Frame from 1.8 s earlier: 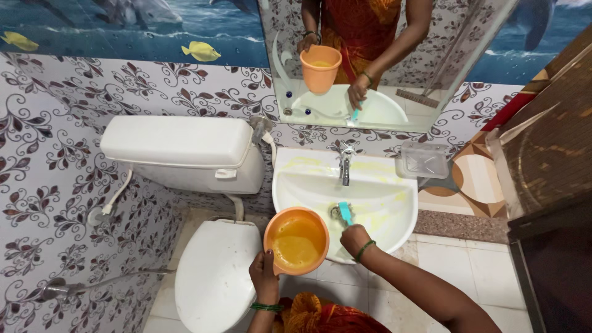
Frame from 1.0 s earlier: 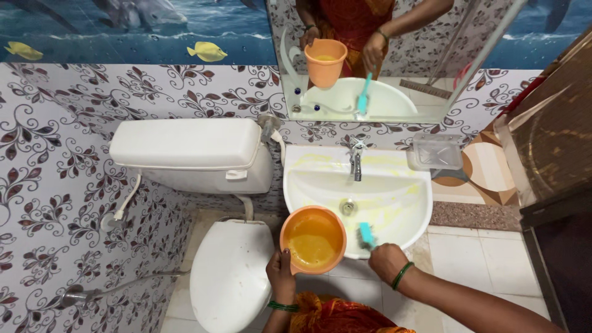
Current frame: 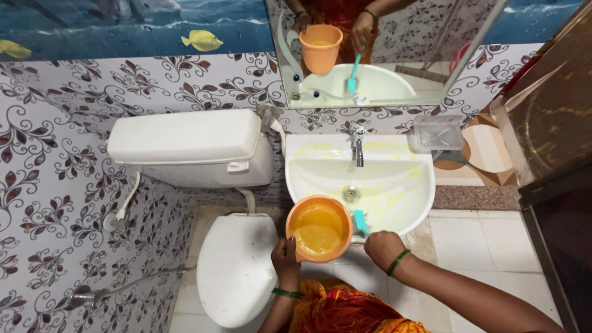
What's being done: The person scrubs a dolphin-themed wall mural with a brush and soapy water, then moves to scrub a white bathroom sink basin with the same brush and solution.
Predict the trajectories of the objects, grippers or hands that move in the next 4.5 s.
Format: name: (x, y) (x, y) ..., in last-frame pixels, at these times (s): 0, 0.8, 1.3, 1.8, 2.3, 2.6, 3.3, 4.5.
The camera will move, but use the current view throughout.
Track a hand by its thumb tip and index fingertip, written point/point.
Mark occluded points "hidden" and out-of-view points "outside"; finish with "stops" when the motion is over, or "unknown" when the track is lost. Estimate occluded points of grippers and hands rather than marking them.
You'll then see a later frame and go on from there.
orange plastic mug: (318, 228) (320, 226) (320, 227) (322, 225) (330, 212) (336, 202) (333, 208) (331, 213)
turquoise scrub brush: (364, 228) (360, 203) (346, 195) (357, 196) (366, 193) (366, 214) (357, 189) (362, 221)
left hand: (291, 236)/(292, 254) (292, 237)/(298, 254) (293, 240)/(299, 257) (295, 238)/(303, 253) (304, 222)/(307, 237) (310, 212)/(314, 226) (306, 218)/(309, 234) (303, 223)/(306, 240)
right hand: (378, 245)/(379, 248) (367, 228)/(369, 227) (350, 212)/(352, 215) (364, 213)/(365, 216) (374, 213)/(374, 216) (373, 235)/(376, 234) (367, 206)/(365, 205) (378, 222)/(366, 222)

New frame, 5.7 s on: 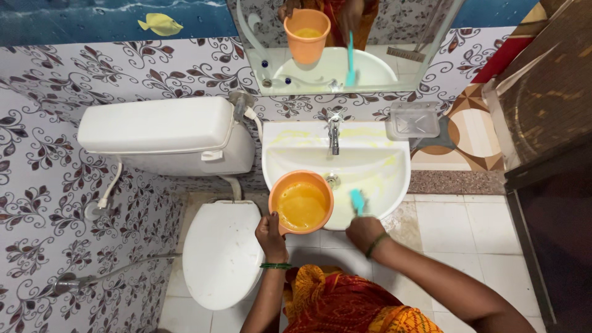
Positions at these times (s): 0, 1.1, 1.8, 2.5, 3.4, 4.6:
turquoise scrub brush: (359, 207) (324, 180) (342, 200) (359, 210) (335, 210) (348, 201)
right hand: (358, 232)/(359, 234) (331, 206)/(333, 207) (359, 225)/(356, 223) (366, 237)/(367, 239) (354, 226)/(346, 227) (365, 223)/(363, 221)

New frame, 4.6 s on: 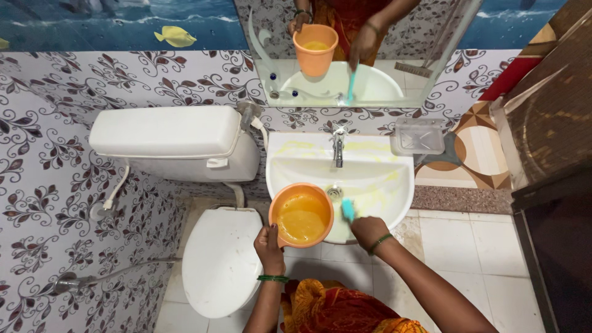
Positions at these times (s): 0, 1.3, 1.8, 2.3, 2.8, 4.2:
orange plastic mug: (301, 216) (299, 217) (299, 215) (302, 212) (302, 212) (218, 319)
turquoise scrub brush: (350, 214) (360, 218) (357, 158) (359, 153) (411, 204) (348, 263)
left hand: (272, 224)/(275, 240) (272, 229)/(275, 244) (273, 225)/(277, 239) (274, 220)/(277, 235) (274, 222)/(277, 236) outside
right hand: (366, 237)/(364, 235) (378, 235)/(369, 231) (380, 184)/(368, 171) (384, 182)/(371, 170) (459, 244)/(431, 226) (376, 310)/(360, 289)

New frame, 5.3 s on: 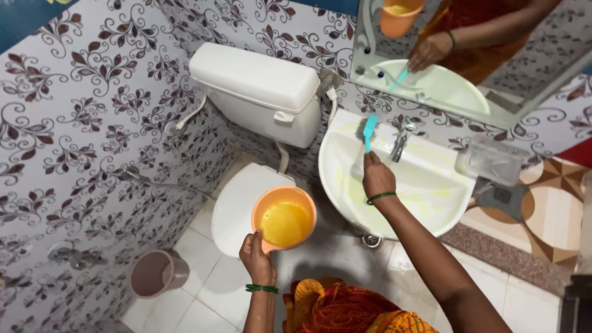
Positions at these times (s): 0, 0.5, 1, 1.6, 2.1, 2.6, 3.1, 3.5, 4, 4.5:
orange plastic mug: (284, 218) (315, 186) (325, 163) (332, 165) (340, 166) (340, 164) (338, 167) (337, 168) (335, 168) (331, 172)
turquoise scrub brush: (368, 137) (392, 136) (369, 129) (389, 159) (381, 176) (392, 207) (442, 196) (431, 211) (387, 208) (432, 153)
left hand: (257, 231)/(260, 245) (287, 194)/(289, 209) (296, 164)/(295, 177) (304, 160)/(301, 170) (315, 159)/(309, 171) (314, 161)/(308, 173) (312, 162)/(308, 174) (310, 163)/(305, 176) (309, 165)/(304, 177) (306, 167)/(302, 180)
right hand: (372, 169)/(368, 155) (394, 170)/(392, 163) (390, 167)/(381, 152) (424, 193)/(408, 176) (401, 198)/(390, 184) (404, 224)/(399, 219) (436, 229)/(435, 223) (430, 239)/(423, 236) (410, 230)/(394, 215) (426, 190)/(428, 175)

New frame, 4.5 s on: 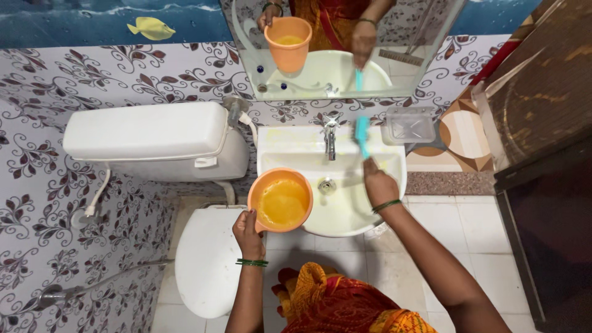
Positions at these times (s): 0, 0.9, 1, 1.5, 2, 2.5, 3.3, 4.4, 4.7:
turquoise scrub brush: (363, 142) (331, 186) (322, 196) (338, 191) (329, 188) (341, 188) (350, 213) (352, 197) (325, 212)
right hand: (372, 178)/(368, 163) (346, 201)/(341, 199) (332, 214)/(327, 211) (353, 210)/(353, 208) (332, 211)/(333, 213) (342, 211)/(342, 212) (354, 238)/(356, 236) (352, 221)/(353, 219) (334, 228)/(334, 228)

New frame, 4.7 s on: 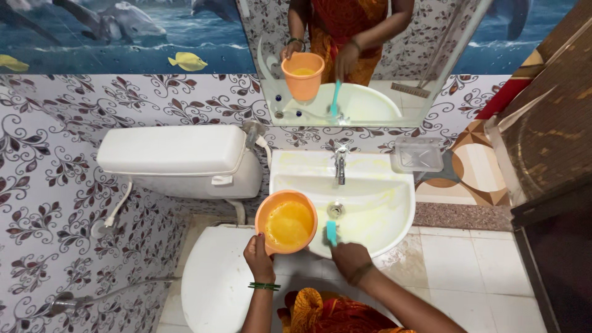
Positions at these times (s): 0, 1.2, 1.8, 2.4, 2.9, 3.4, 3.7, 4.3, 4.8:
turquoise scrub brush: (332, 236) (357, 234) (340, 214) (329, 207) (324, 207) (354, 208) (345, 236) (369, 222) (374, 221)
right hand: (341, 253)/(341, 253) (355, 269)/(358, 265) (339, 235)/(339, 237) (337, 228)/(336, 228) (335, 229)/(334, 229) (350, 230)/(350, 232) (344, 254)/(346, 255) (364, 245)/(364, 247) (374, 243)/(375, 245)

